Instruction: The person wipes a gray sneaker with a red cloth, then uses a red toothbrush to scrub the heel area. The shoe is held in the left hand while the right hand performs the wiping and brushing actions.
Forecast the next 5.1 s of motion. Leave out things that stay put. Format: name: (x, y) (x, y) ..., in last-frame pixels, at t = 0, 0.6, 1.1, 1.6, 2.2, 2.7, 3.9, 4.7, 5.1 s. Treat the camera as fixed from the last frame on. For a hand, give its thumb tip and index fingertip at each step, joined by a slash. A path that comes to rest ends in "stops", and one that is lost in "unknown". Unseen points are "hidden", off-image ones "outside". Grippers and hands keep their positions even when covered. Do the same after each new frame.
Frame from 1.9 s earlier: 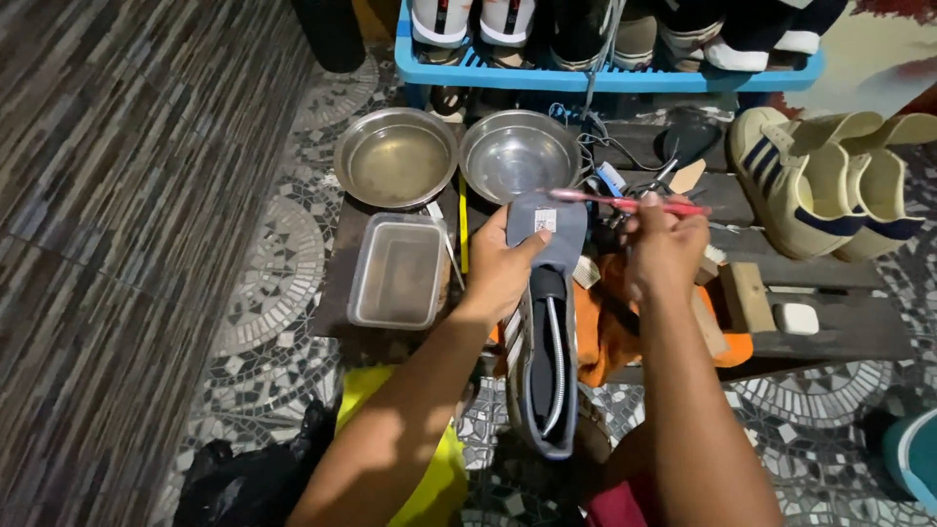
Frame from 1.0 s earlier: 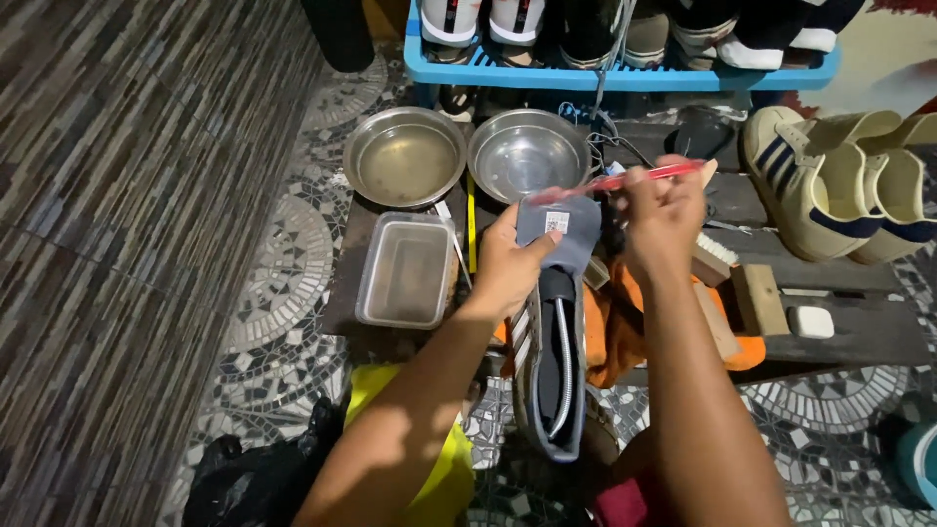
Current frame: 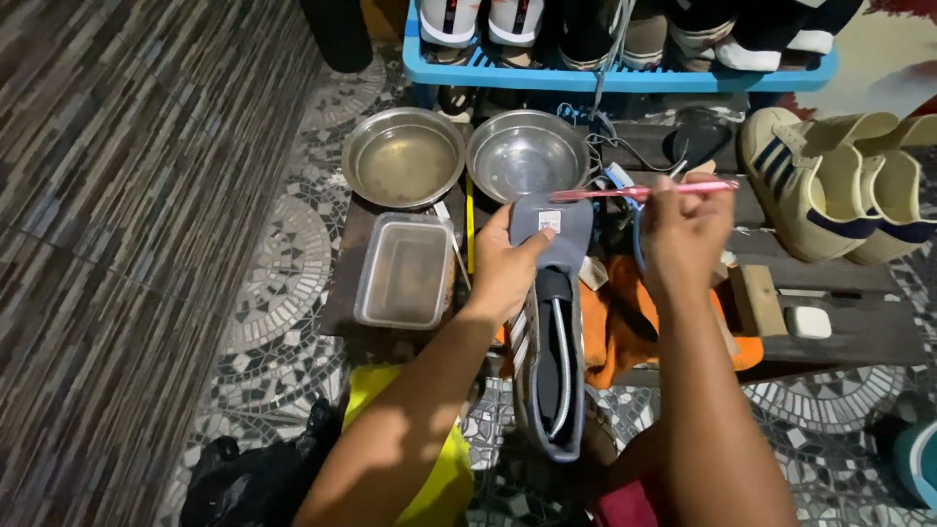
red toothbrush: (643, 192) (616, 206) (644, 205) (648, 208) (660, 214) (633, 207) (633, 215) (648, 206) (634, 216)
left hand: (558, 228)/(541, 200) (566, 230)/(554, 198) (564, 227)/(550, 204) (563, 230)/(548, 210) (558, 222)/(555, 213) (557, 224)/(557, 217) (553, 222)/(545, 206) (555, 226)/(547, 213) (553, 223)/(546, 215)
right hand: (665, 175)/(687, 172) (638, 197)/(660, 199) (668, 192)/(683, 196) (672, 194)/(688, 197) (691, 203)/(708, 207) (665, 201)/(676, 210) (658, 199)/(669, 206) (676, 193)/(692, 190) (661, 198)/(679, 195)

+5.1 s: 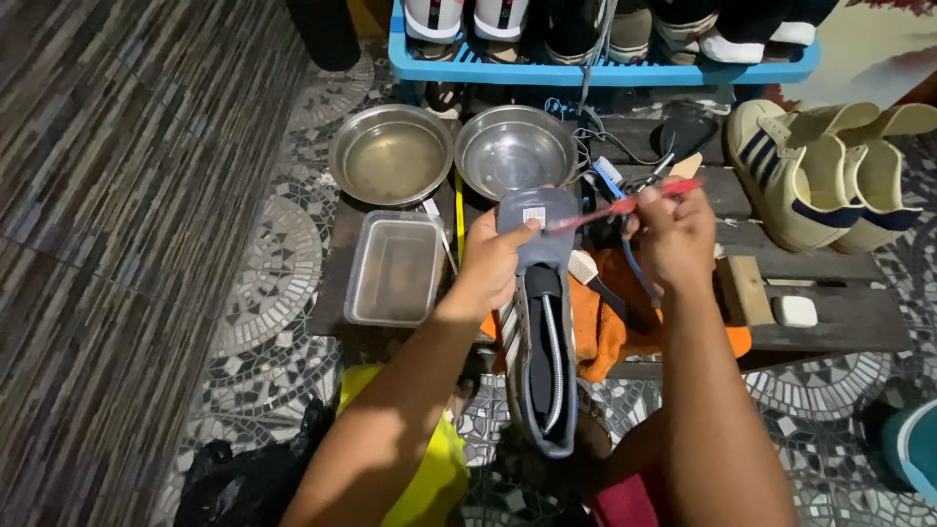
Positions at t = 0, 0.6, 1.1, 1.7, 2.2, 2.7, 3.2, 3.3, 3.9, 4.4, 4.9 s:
red toothbrush: (622, 206) (631, 206) (627, 202) (636, 192) (643, 190) (642, 195) (647, 197) (641, 203) (630, 194) (638, 203) (632, 204)
right hand: (649, 188)/(666, 184) (656, 189)/(672, 183) (648, 188)/(670, 177) (666, 179)/(685, 171) (672, 179)/(690, 174) (672, 181)/(686, 177) (675, 183)/(690, 180) (670, 186)/(687, 181) (660, 188)/(669, 191) (662, 195)/(673, 199) (656, 189)/(664, 190)

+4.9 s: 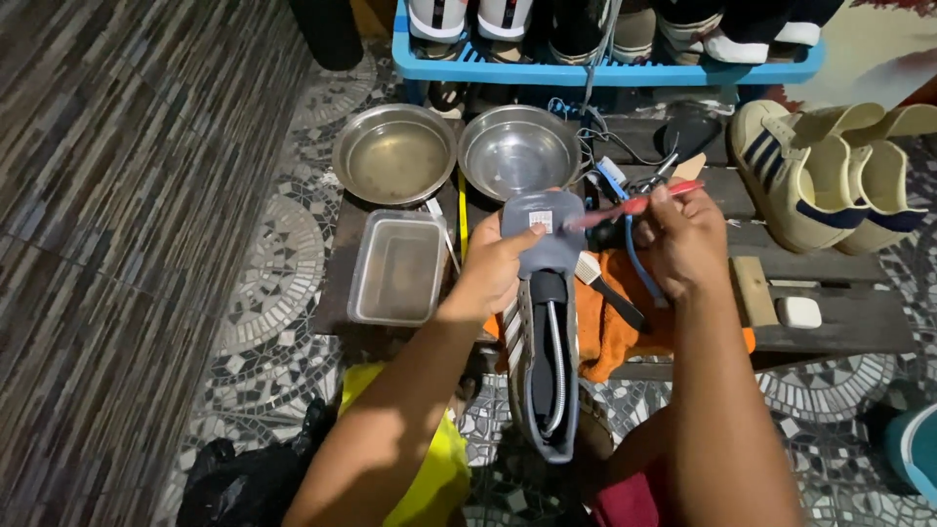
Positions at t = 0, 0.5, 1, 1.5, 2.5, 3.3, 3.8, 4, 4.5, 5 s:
red toothbrush: (634, 205) (623, 200) (605, 198) (621, 199) (608, 183) (622, 192) (633, 185) (629, 190) (607, 189) (611, 188)
left hand: (550, 220)/(542, 211) (556, 223)/(550, 209) (549, 222)/(544, 212) (548, 220)/(543, 208) (556, 227)/(551, 213) (557, 229)/(550, 215) (556, 226)/(549, 216) (556, 227)/(549, 217) (565, 255)/(553, 214) (566, 255)/(552, 211)
right hand: (658, 191)/(667, 191) (651, 188)/(672, 183) (626, 185)/(641, 191) (652, 194)/(664, 199) (628, 171)/(651, 164) (638, 175)/(665, 163) (652, 168)/(678, 157) (643, 174)/(670, 161) (622, 176)/(643, 162) (627, 172)/(650, 158)

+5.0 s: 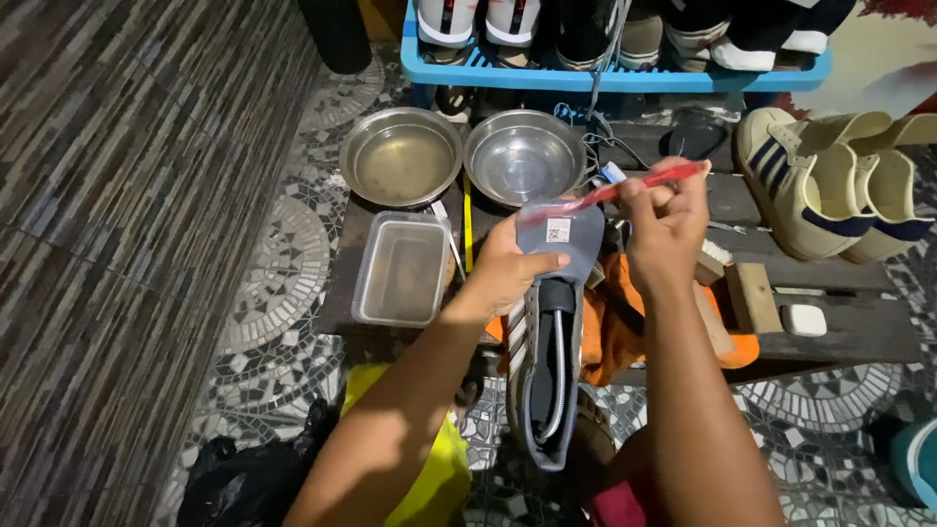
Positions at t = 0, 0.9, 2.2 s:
right hand: (631, 176)/(654, 162) (618, 179)/(642, 171) (635, 183)/(661, 180)

